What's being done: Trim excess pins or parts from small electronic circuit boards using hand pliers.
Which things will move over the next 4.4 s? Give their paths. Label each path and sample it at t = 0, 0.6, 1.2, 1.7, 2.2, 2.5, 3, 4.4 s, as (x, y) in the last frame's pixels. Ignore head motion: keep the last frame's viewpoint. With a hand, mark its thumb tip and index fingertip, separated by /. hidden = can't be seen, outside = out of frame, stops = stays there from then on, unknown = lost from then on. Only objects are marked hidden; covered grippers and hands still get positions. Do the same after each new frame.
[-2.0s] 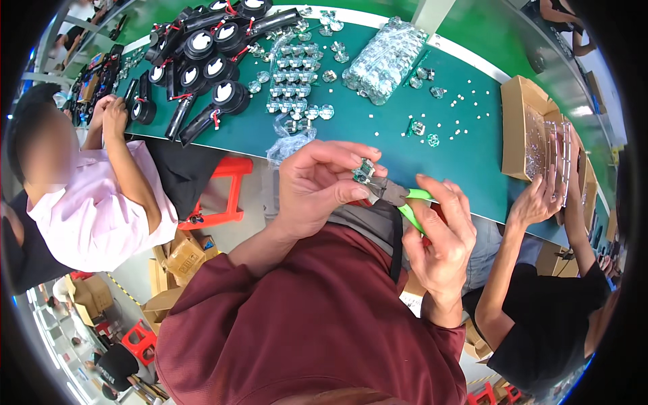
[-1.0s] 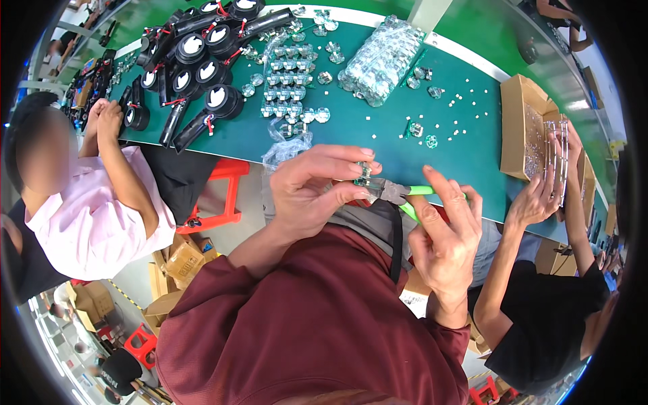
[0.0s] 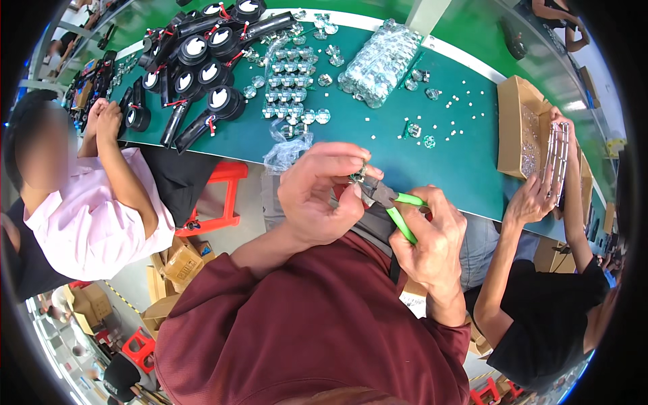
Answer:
green-handled cutting pliers: (389, 198) (391, 198) (383, 195) (383, 194) (382, 192) (384, 192) (381, 191) (378, 190)
small round circuit board: (357, 174) (360, 173) (351, 169) (349, 167) (348, 165) stops
left hand: (355, 183)/(357, 161) (355, 185)/(360, 163) (348, 180)/(350, 157) (348, 178)/(347, 156) (345, 177)/(346, 155) (343, 177)/(347, 155) (343, 175)/(344, 154) (342, 174)/(342, 154)

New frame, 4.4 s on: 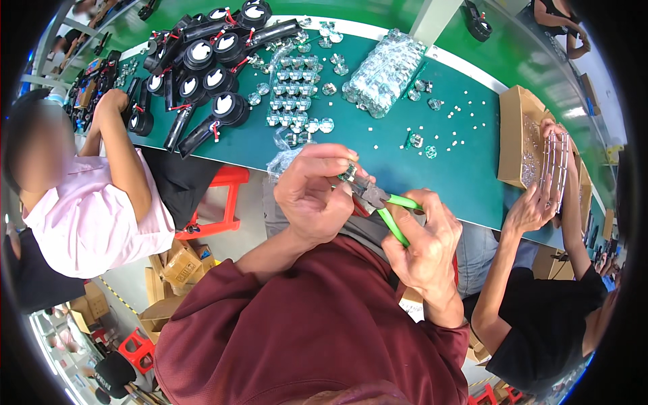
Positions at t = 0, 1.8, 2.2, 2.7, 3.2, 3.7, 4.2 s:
green-handled cutting pliers: (380, 199) (376, 200) (375, 201) (474, 213) (478, 126) stops
small round circuit board: (347, 173) (342, 173) (341, 173) (321, 165) (330, 160) (329, 155) (317, 152)
left hand: (344, 183)/(345, 165) (339, 185)/(339, 162) (338, 187)/(337, 165) (316, 170)/(317, 158) (331, 177)/(316, 150) (332, 171)/(315, 151) (324, 168)/(304, 151)
right hand: (401, 234)/(395, 206) (387, 233)/(385, 206) (386, 234)/(385, 207) (445, 228)/(450, 202) (472, 150)/(476, 134) stops

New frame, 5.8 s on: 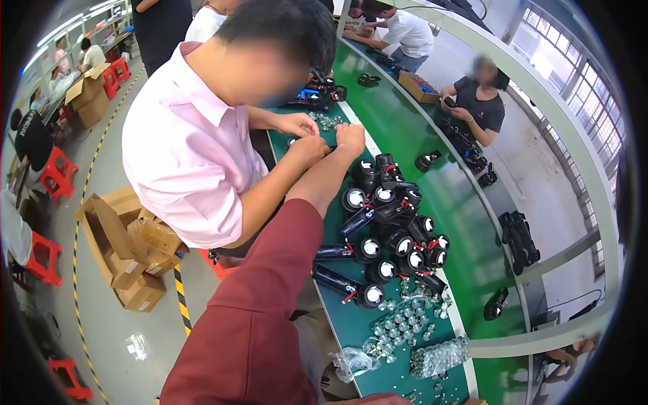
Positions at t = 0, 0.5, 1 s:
left hand: (359, 136)/(358, 135) (493, 231)/(500, 221) (427, 346)/(436, 340)

